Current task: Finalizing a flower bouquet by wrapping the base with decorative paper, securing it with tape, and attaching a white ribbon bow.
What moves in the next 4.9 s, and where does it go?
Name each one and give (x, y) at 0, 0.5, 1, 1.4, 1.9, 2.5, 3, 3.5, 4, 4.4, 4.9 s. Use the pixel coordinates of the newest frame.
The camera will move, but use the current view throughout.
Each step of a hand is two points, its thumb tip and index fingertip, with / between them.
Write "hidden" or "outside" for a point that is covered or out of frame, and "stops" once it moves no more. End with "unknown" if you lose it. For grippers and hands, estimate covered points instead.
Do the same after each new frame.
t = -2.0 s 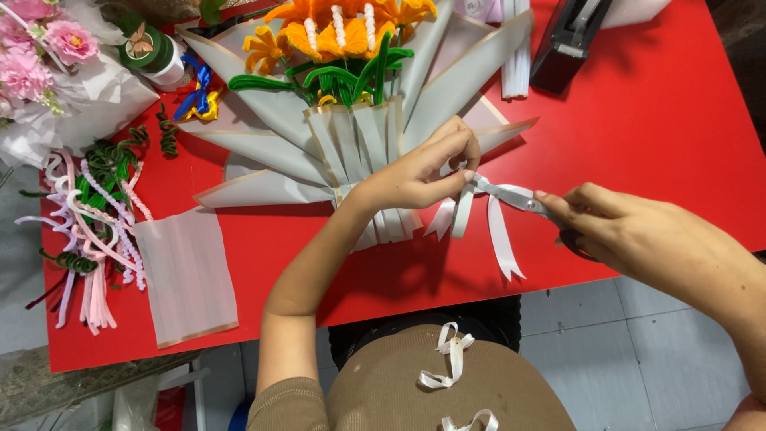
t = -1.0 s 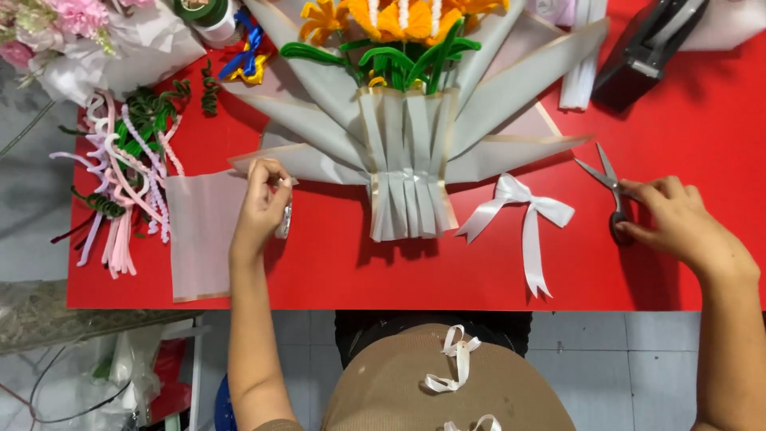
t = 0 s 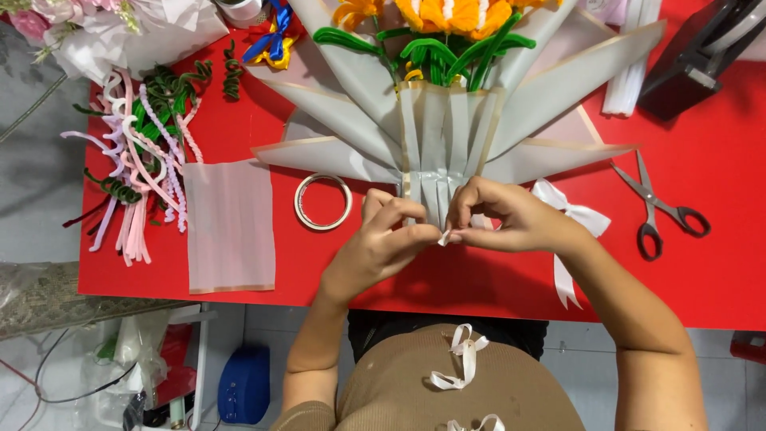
small white tape piece: (444, 237) (447, 178) (430, 177) (428, 177) (427, 177) (431, 175) (433, 174) (435, 176) (435, 175) (435, 175) hidden
left hand: (427, 238)/(440, 237) (406, 208)/(410, 197) (415, 213)/(425, 195) (416, 214)/(425, 196) (416, 213)/(425, 196) (417, 212)/(428, 195) (413, 212)/(429, 195) (412, 210)/(428, 196) (412, 211)/(425, 198) (410, 209)/(426, 196) (413, 213)/(420, 202)
right hand: (455, 238)/(458, 224) (457, 182)/(454, 175) (438, 180)/(438, 173) (435, 180)/(444, 168) (439, 182)/(446, 175) (456, 189)/(439, 184) (464, 190)/(448, 182) (472, 186)/(458, 182) (470, 190)/(460, 183) (470, 184)/(459, 179) (445, 166)/(431, 171)

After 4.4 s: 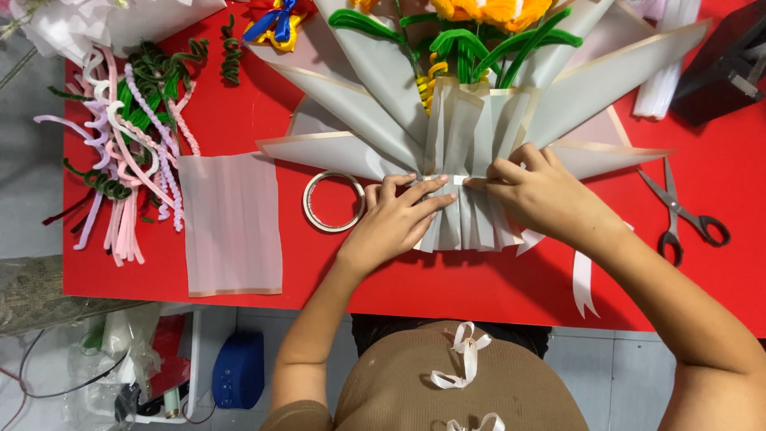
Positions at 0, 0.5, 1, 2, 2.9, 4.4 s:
left hand: (431, 216)/(447, 202) (432, 219)/(439, 207) stops
right hand: (496, 191)/(483, 185) (469, 171)/(455, 176) (450, 177)/(448, 182) (455, 173)/(447, 181) (465, 172)/(450, 181) (466, 176)/(448, 185)

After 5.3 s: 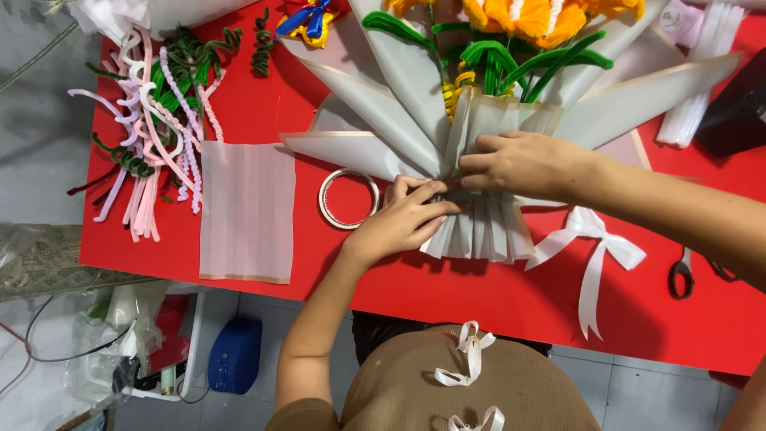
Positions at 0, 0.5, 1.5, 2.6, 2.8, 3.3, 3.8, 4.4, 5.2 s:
white ribbon bow: (603, 236) (603, 236) (603, 236) (603, 236) (603, 236) (607, 241) (602, 274) (488, 193) (483, 191)
left hand: (443, 221)/(452, 214) (443, 221)/(456, 213) (444, 221)/(452, 213) (449, 227)/(471, 210) (452, 232)/(473, 213) (445, 237)/(465, 218) (435, 237)/(456, 221) (423, 217)/(430, 209) (450, 217)/(473, 193)
right hand: (494, 177)/(468, 186) (492, 184)/(479, 180) (477, 191)/(474, 190) (680, 226)/(703, 227) (689, 240)/(681, 215) (619, 256)/(624, 237) (638, 276)/(637, 263) (499, 204)/(501, 193) (505, 209)/(504, 210)

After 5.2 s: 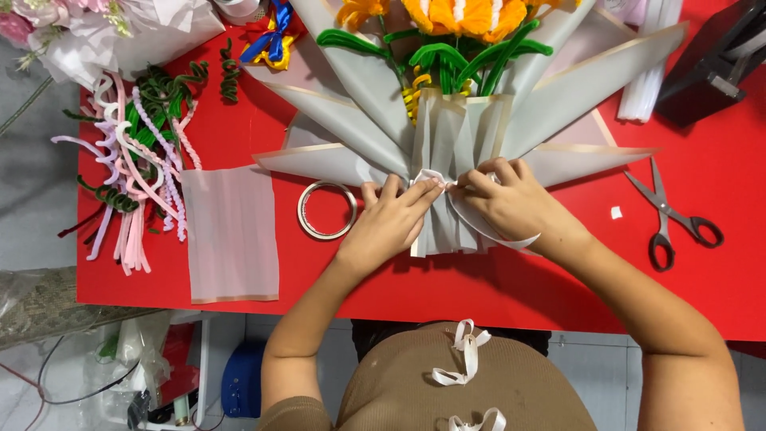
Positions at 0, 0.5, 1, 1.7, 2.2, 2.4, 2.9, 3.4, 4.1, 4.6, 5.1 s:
white ribbon bow: (449, 186) (453, 186) (451, 187) (457, 176) (454, 171) (457, 181) (457, 225) (456, 227) (453, 218) stops
wrapped orange flower bouquet: (463, 102) (463, 102) (463, 102) (462, 91) (459, 86) (461, 96) (465, 138) (465, 141) (458, 129) stops
left hand: (420, 215)/(438, 188) (418, 222)/(437, 192) (382, 224)/(393, 193) (397, 236)/(398, 193) (394, 232)/(401, 190) (397, 241)/(409, 205) (387, 279)/(406, 242) (380, 275)/(400, 244) (206, 249)/(215, 226) (200, 208)/(205, 186) (294, 185)/(304, 154)
right hand: (468, 200)/(469, 201) (504, 199)/(474, 193) (548, 237)/(499, 204) (510, 232)/(507, 197) (502, 226)/(498, 190) (496, 240)/(495, 197) (504, 274)/(495, 241) (508, 275)/(496, 251) (602, 231)/(596, 233) (596, 238)/(589, 228) (721, 230)/(709, 220)

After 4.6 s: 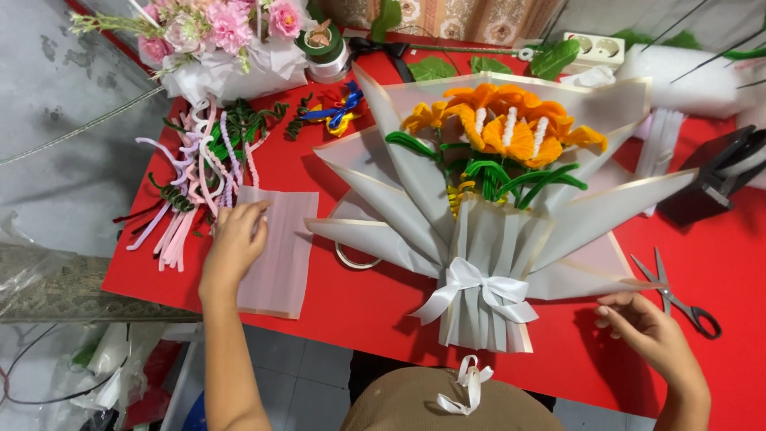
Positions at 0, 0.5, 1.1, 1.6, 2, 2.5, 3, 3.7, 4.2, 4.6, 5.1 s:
twisted lilac pipe-cleaner stem: hidden hidden hidden hidden hidden hidden hidden outside outside (719, 148) (675, 158)
left hand: (261, 223)/(268, 205) (358, 215)/(372, 192) (688, 130)/(708, 117) (688, 103)/(707, 73) (699, 102)/(701, 88) (716, 102)/(707, 84) (692, 109)/(696, 80) outside (717, 194)/(688, 220) (672, 183)/(671, 202) (615, 178)/(617, 191)
right hand: (610, 315)/(603, 306) (726, 320)/(714, 311) outside outside outside outside outside outside (733, 170)/(734, 171) (682, 165)/(689, 168) (640, 169)/(633, 170)

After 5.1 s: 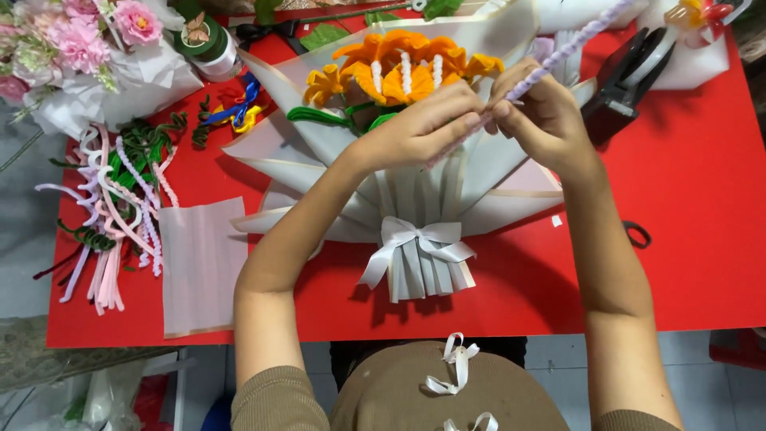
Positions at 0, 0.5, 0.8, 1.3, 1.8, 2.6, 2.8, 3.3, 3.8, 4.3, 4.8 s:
twisted lilac pipe-cleaner stem: (527, 84) (540, 88) (485, 131) (527, 77) (385, 75) (385, 83) (382, 87) (374, 88) (367, 89) (362, 93) (359, 93)
left hand: (472, 118)/(486, 130) (338, 258)/(349, 263) (339, 269)/(353, 259) (391, 189)/(394, 151) (414, 266)/(439, 238) (406, 277)/(415, 244) (399, 278)/(414, 247) stops
right hand: (501, 103)/(499, 105) (510, 126)/(510, 137) (468, 200)/(461, 200) (511, 114)/(501, 122) (383, 99)/(372, 84) (384, 107)/(386, 101) (382, 112)/(389, 108) (373, 119)/(377, 116) (368, 121)/(376, 117) (362, 124)/(372, 123) (364, 139)/(379, 129)

